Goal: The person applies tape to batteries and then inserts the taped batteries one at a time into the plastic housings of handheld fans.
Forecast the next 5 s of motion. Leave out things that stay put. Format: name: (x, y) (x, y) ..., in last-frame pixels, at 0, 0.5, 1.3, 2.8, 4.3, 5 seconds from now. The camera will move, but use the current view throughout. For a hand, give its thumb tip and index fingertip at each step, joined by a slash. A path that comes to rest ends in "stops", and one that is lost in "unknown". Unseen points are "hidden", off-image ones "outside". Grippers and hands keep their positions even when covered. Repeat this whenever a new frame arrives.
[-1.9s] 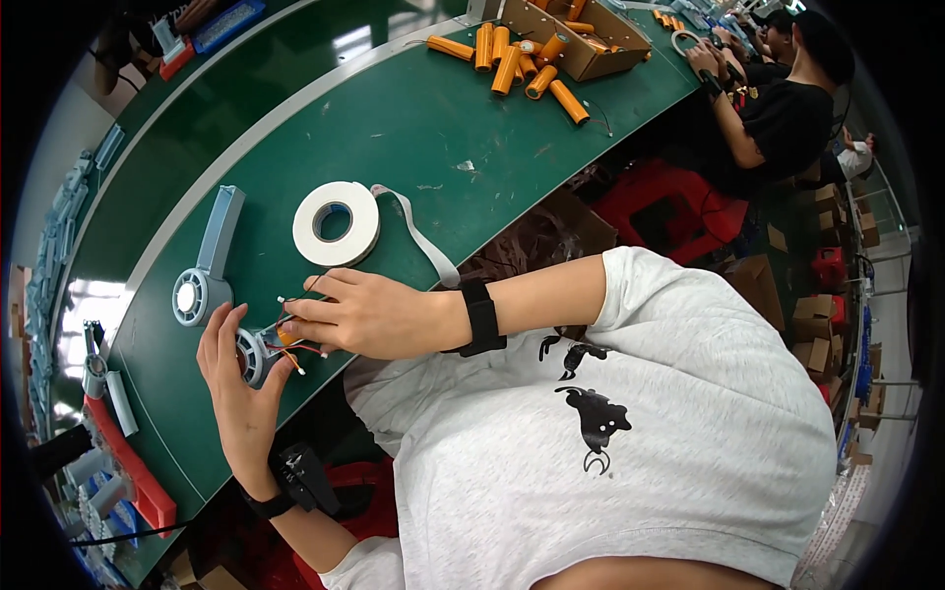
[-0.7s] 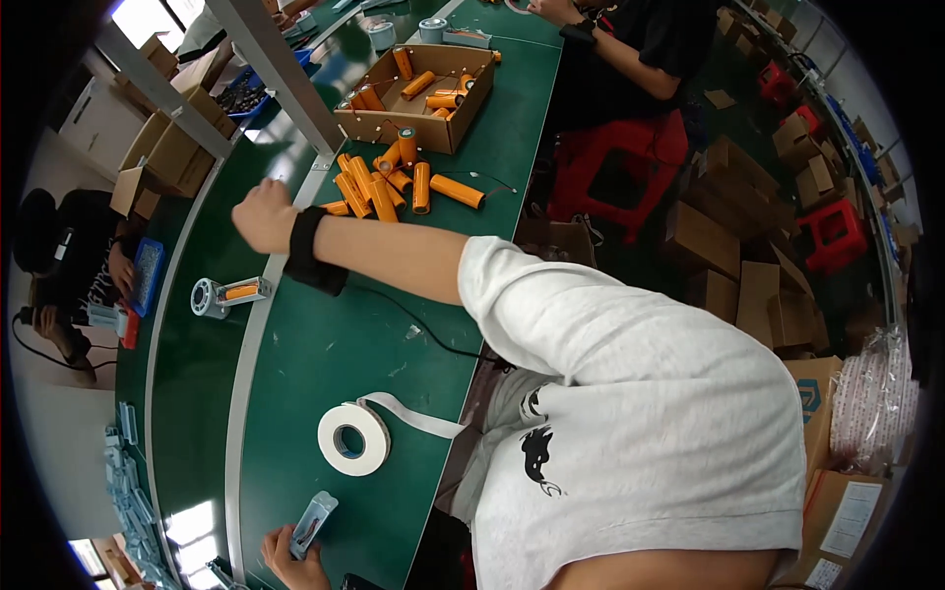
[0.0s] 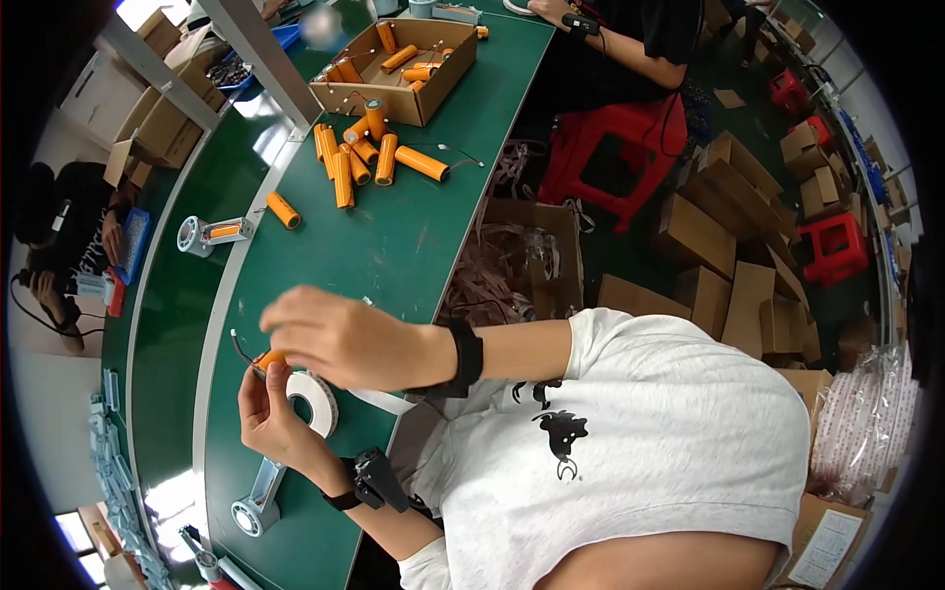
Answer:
white tape roll: (307, 404) (298, 407) (193, 447) (318, 348) stops
light blue fan housing: (258, 500) (258, 500) (258, 500) (258, 500) (249, 518) (243, 525)
orange battery with wires: (272, 360) (325, 278) (329, 371) (232, 185) hidden hidden
left hand: (267, 362)/(260, 352) (318, 410)/(298, 413) (228, 431)/(184, 442) (343, 368)/(325, 351) (239, 494)/(236, 487) (258, 496)/(226, 481)
right hand: (290, 370)/(281, 349) (323, 303)/(318, 275) (317, 399)/(337, 385) (221, 173)/(218, 159) (267, 477)/(262, 480) (266, 485)/(257, 481)

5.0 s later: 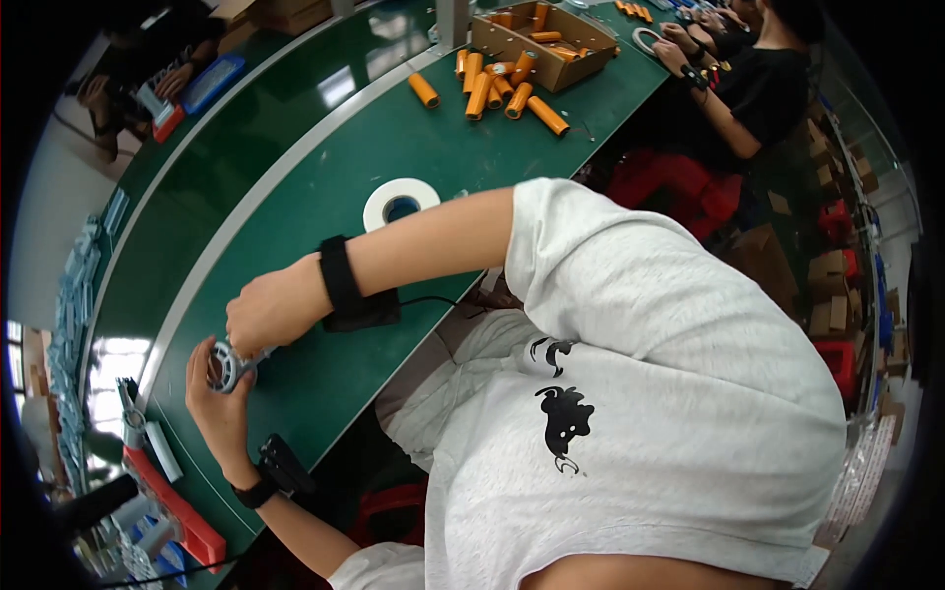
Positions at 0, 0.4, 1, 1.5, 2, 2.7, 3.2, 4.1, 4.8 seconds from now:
white tape roll: (402, 208) (402, 208) (400, 217) (248, 221) (289, 244) (303, 230) (340, 223) (404, 182) (404, 182)
light blue fan housing: (232, 364) (218, 133) (429, 16) stops
light blue fan housing: hidden hidden hidden hidden hidden hidden hidden (203, 292) (322, 245)
light blue fan housing: hidden hidden hidden hidden hidden hidden hidden (192, 255) (251, 223)
orange battery with wires: (424, 90) (444, 121) (484, 184) (479, 224) (352, 173) (343, 162) (364, 128) (470, 97) (445, 112)
left hand: (235, 370)/(206, 340) (204, 163)/(182, 154) (405, 257)/(394, 229) (288, 233)/(249, 206) (315, 267)/(293, 238) (331, 259)/(312, 224) (379, 254)/(353, 240) (193, 344)/(153, 304) (254, 295)/(243, 238)
right hand: (258, 352)/(247, 347) (404, 94)/(408, 87) (458, 188)/(450, 174) (447, 258)/(450, 259) (331, 190)/(325, 176) (320, 184)/(321, 181) (353, 111)/(343, 120) (448, 94)/(448, 89) (424, 124)/(421, 106)

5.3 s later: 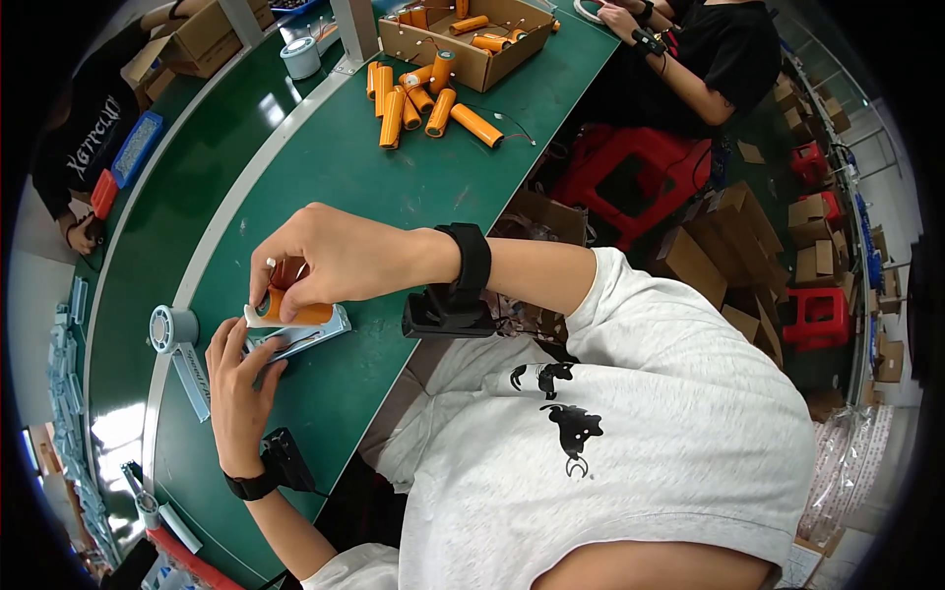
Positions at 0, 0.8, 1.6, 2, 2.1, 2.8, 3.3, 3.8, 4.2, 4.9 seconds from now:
white tape roll: (323, 247) (323, 247) (323, 247) (323, 247) (323, 247) (277, 259) (202, 292) (195, 330) (220, 327) (309, 294)
light blue fan housing: (292, 341) (254, 375) (252, 350) (156, 219) (185, 203) (302, 52) stops
orange battery with wires: (298, 310) hidden (285, 328) (164, 200) (192, 181) (271, 97) stops
orange battery with wires: hidden hidden hidden hidden hidden (356, 177) (290, 273) (251, 256) (215, 273) (292, 86)
left hand: (274, 366)/(269, 335) (246, 346)/(247, 332) (243, 351)/(216, 320) (159, 218)/(138, 215) (178, 215)/(150, 207) (295, 280)/(275, 266) (239, 316)/(204, 300) (235, 333)/(197, 322) (262, 312)/(235, 316) (333, 311)/(313, 301)
right hand: (288, 313)/(266, 302) (287, 338)/(282, 328) (269, 310)/(233, 297) (368, 119)/(375, 108) (375, 130)/(387, 117) (370, 190)/(363, 177) (279, 307)/(284, 282) (261, 280)/(258, 267) (220, 284)/(225, 273) (288, 65)/(282, 66)

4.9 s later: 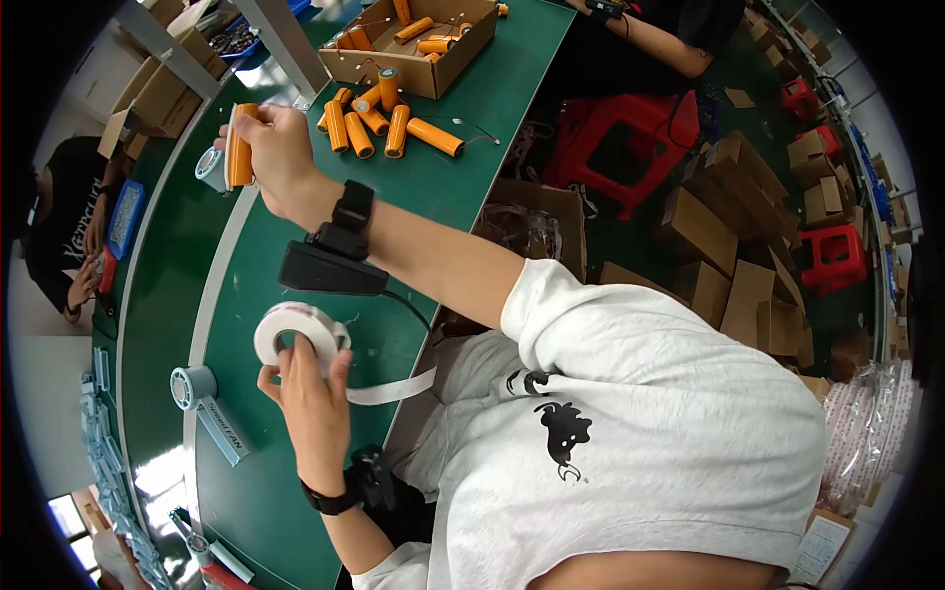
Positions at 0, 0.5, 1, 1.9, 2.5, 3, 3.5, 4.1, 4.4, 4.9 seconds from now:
white tape roll: (298, 341) (270, 297) stops
light blue fan housing: (205, 406) (205, 413) (271, 394) (264, 399) (250, 412) (250, 402) (157, 313) (202, 275) stops
orange battery with wires: (241, 145) (304, 206) (255, 348) (258, 371) (272, 367) (281, 365) hidden hidden hidden hidden
left hand: (329, 347)/(309, 341) (195, 392)/(174, 370) (269, 411)/(254, 394) (261, 400)/(250, 402) (254, 403)/(247, 403) (257, 412)/(217, 383) (159, 315)/(133, 319) (346, 345)/(322, 303) (348, 351)/(332, 330) (350, 358)/(338, 350)
right hand: (230, 127)/(227, 128) (294, 208)/(282, 187) (252, 360)/(226, 346) (268, 377)/(247, 373) (279, 378)/(273, 380) (270, 366)/(248, 385) (413, 234)/(406, 246) (366, 295)/(364, 324) (366, 317)/(363, 339) (369, 334)/(364, 353)

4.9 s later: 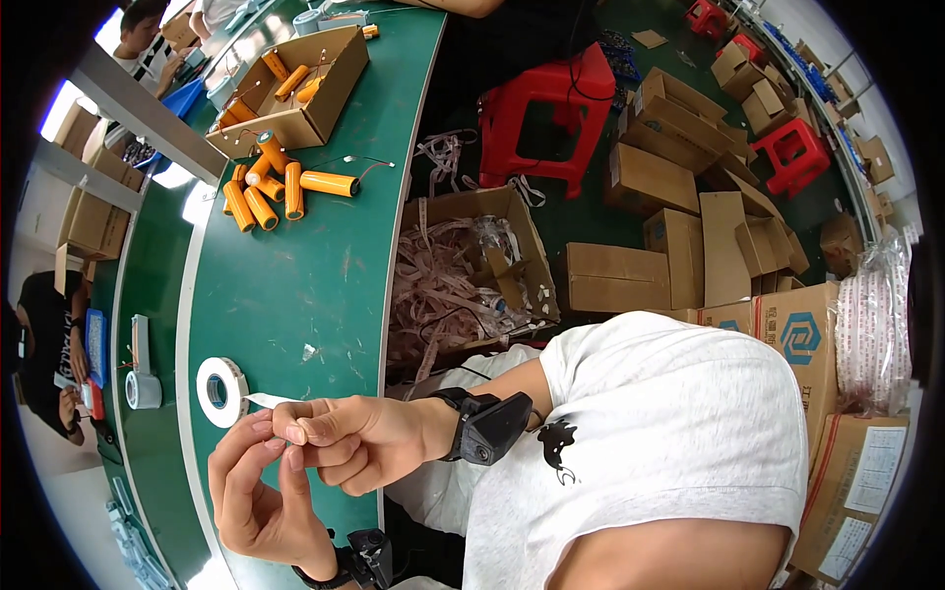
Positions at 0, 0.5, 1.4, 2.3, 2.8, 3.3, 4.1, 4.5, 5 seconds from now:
right hand: (294, 416)/(299, 435) (293, 417)/(297, 436) (289, 429)/(286, 449) (287, 431)/(288, 450) (291, 433)/(295, 449) (290, 434)/(296, 447) (286, 380)/(274, 407) (284, 380)/(285, 403) (276, 394)/(273, 408)

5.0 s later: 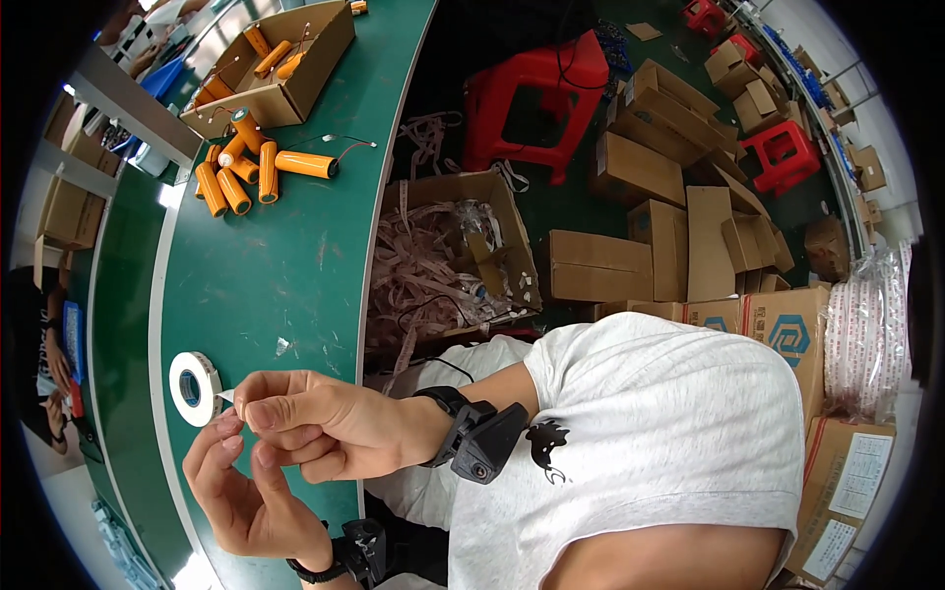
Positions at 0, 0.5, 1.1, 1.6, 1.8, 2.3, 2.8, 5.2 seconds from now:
right hand: (250, 400)/(248, 414) (246, 411)/(248, 418) (244, 424)/(249, 426) (247, 416)/(256, 418) unknown

